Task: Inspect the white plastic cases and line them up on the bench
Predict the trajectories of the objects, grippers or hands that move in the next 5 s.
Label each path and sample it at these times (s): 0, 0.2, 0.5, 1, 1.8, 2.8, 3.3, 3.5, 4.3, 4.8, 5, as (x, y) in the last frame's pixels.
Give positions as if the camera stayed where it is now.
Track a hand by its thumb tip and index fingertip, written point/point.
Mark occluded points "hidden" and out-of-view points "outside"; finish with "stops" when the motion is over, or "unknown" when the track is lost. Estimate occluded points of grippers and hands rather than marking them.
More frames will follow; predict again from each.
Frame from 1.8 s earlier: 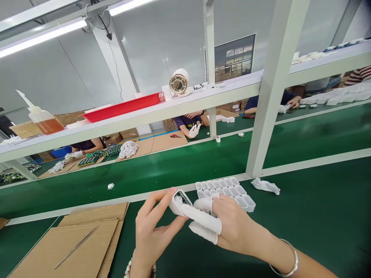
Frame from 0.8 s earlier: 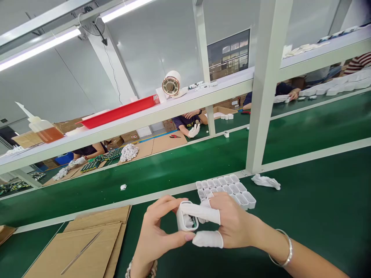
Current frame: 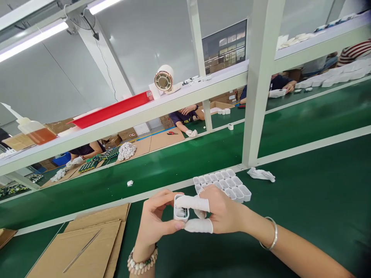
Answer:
white plastic case: (181, 208) (185, 214) (182, 215) (180, 213) (184, 211) (181, 206) (187, 182) (194, 177) (193, 171) stops
white plastic case: (197, 181) (197, 181) (197, 181) (197, 181) (197, 181) (197, 181) (197, 181) (197, 181) (197, 181) (190, 186) (188, 187)
white insert with circuit board: (130, 183) (130, 183) (130, 183) (130, 183) (130, 183) (130, 183) (130, 183) (130, 183) (130, 183) (130, 183) (133, 192)
left hand: (185, 227)/(184, 197) (181, 236)/(182, 200) (180, 237)/(181, 201) (184, 241)/(182, 201) (180, 239)/(183, 202) (184, 233)/(188, 199) (188, 189)/(183, 179) (193, 180)/(188, 173) (193, 194)/(196, 186) (192, 193)/(195, 191) (188, 191)/(190, 189)
right hand: (190, 231)/(178, 209) (195, 231)/(179, 196) (194, 241)/(178, 216) (193, 239)/(176, 212) (193, 245)/(179, 220) (195, 235)/(183, 225) (232, 155)/(221, 137) (261, 138)/(247, 128) (209, 154)/(206, 145) (166, 176)/(166, 171) (163, 175)/(163, 169)

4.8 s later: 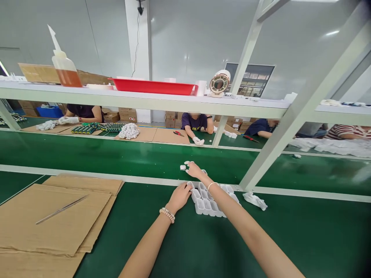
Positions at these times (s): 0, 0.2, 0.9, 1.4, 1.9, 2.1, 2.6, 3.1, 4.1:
white plastic case: (190, 185) (189, 185) (175, 188) (200, 196) (203, 195) (204, 196) (204, 193) (202, 192) (207, 204)
white insert with circuit board: (183, 168) (185, 167) (188, 165) (202, 200) (198, 203) (199, 204) (197, 197) (189, 195) (193, 208)
left hand: (191, 192)/(193, 191) (188, 189)/(191, 188) (184, 186)/(178, 176) (199, 188)/(205, 183) (199, 189)/(204, 186) (198, 189)/(204, 188) (198, 192)/(203, 188) (196, 191)/(200, 186) (205, 222)/(207, 219)
right hand: (181, 167)/(180, 162) (177, 165)/(176, 160) (186, 170)/(187, 165) (225, 205)/(225, 185) (226, 205)/(220, 202) (229, 205)/(223, 207) (222, 204)/(218, 188) (206, 209)/(204, 189) (211, 196)/(203, 192)

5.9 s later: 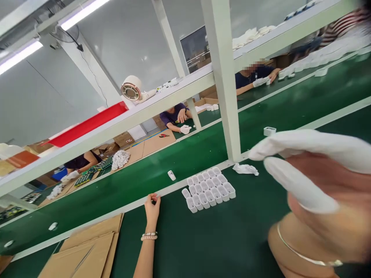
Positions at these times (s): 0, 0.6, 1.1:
right hand: (262, 156)/(271, 137) (257, 169)/(256, 168) (261, 174)/(261, 176)

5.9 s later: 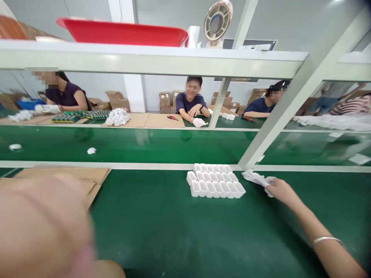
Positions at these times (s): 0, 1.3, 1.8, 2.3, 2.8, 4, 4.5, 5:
white insert with circuit board: (91, 151) (91, 151) (91, 151) (91, 151) (91, 151) (91, 151) (148, 152) (152, 157)
right hand: (267, 186)/(265, 185) (265, 184)/(264, 186) (273, 183)/(271, 183) (258, 179)/(261, 185) (261, 179)/(265, 184) (196, 155)/(198, 152) (144, 155)/(146, 152) (146, 154)/(149, 152)

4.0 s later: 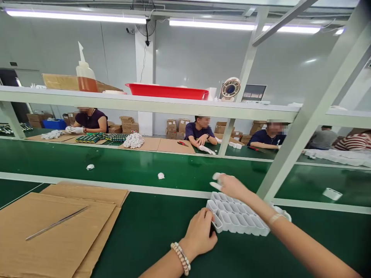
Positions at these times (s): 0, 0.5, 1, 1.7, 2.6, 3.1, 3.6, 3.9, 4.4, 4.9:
white plastic case: (216, 222) (215, 224) (214, 225) (211, 225) (211, 247) (210, 246) (210, 248) (210, 248) (213, 253) (216, 252)
white insert with circuit board: (161, 176) (162, 177) (169, 182) (263, 231) (257, 239) (251, 238) (248, 235) (247, 235) (241, 241) (242, 242)
right hand: (214, 183)/(216, 181) (161, 180)/(162, 177) (165, 178)/(167, 177) (249, 250)/(238, 214) (246, 261)/(246, 240) (242, 260)/(242, 242) (241, 258)/(241, 243) (240, 257)/(240, 242) (234, 263)/(232, 239) (233, 259)/(230, 236)

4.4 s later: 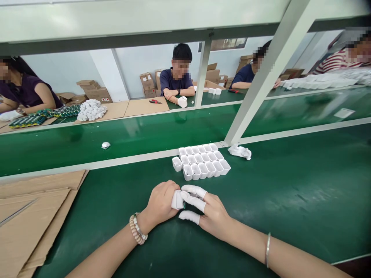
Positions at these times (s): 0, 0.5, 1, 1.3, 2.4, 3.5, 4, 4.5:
white plastic case: (177, 200) (180, 199) (188, 189) (187, 184) (189, 135) stops
white plastic case: (177, 164) (177, 164) (177, 164) (173, 170) hidden (170, 193) stops
white insert with circuit board: (182, 201) (183, 200) (190, 194) (184, 194) hidden hidden hidden hidden
white insert with circuit board: (106, 145) (106, 145) (106, 145) (106, 145) (140, 141) (181, 197) (181, 195) (177, 192)
left hand: (180, 196)/(179, 193) (183, 202)/(181, 187) (176, 176)/(175, 167) (173, 176)/(172, 177) unknown
right hand: (184, 212)/(181, 195) (184, 209)/(181, 192) (192, 200)/(189, 186) (187, 198)/(184, 183) (137, 142)/(139, 139) (184, 202)/(181, 186) (184, 200)/(180, 186) (180, 200)/(183, 193)

